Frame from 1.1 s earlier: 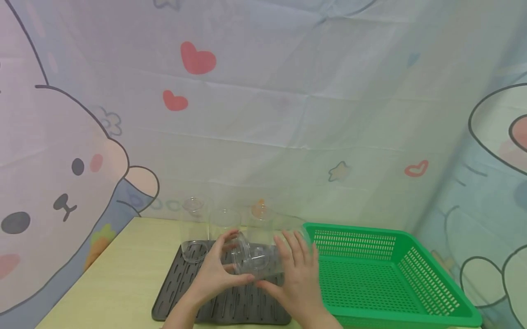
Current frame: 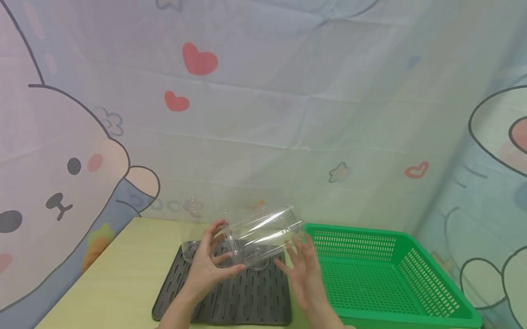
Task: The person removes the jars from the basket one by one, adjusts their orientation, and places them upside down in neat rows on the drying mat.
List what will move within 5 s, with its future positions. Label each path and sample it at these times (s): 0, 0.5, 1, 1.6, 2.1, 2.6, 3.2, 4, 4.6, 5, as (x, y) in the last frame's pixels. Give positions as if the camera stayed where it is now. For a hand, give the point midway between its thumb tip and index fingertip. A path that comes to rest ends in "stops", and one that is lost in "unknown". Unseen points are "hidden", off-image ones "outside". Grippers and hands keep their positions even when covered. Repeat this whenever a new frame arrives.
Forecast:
large clear plastic jar: (265, 237) (271, 240) (275, 243) (276, 245) (269, 245) (257, 244) (228, 241) (200, 264) (194, 267) (192, 270)
left hand: (236, 235) (242, 238) (245, 242) (245, 243) (241, 244) (225, 243) (183, 234) (173, 247) (177, 257) (177, 258)
right hand: (302, 230) (288, 237) (286, 234) (285, 235) (282, 234) (272, 230) (243, 224) (211, 246) (201, 250) (199, 252)

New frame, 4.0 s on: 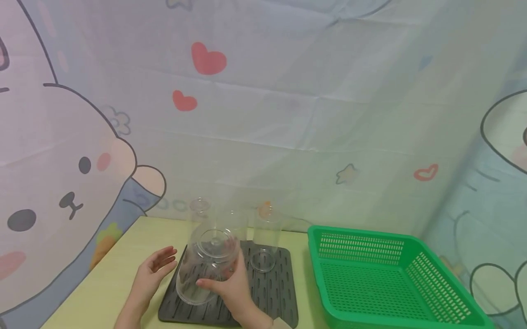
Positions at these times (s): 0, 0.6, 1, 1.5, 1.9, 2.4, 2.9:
large clear plastic jar: (207, 265) (200, 268) (198, 271) (195, 272) stops
left hand: (179, 247) (182, 257) (182, 259) (179, 260) (179, 260) (177, 259) (170, 246)
right hand: (217, 247) (207, 250) (205, 253) (203, 254) (201, 256) (205, 257) (228, 247)

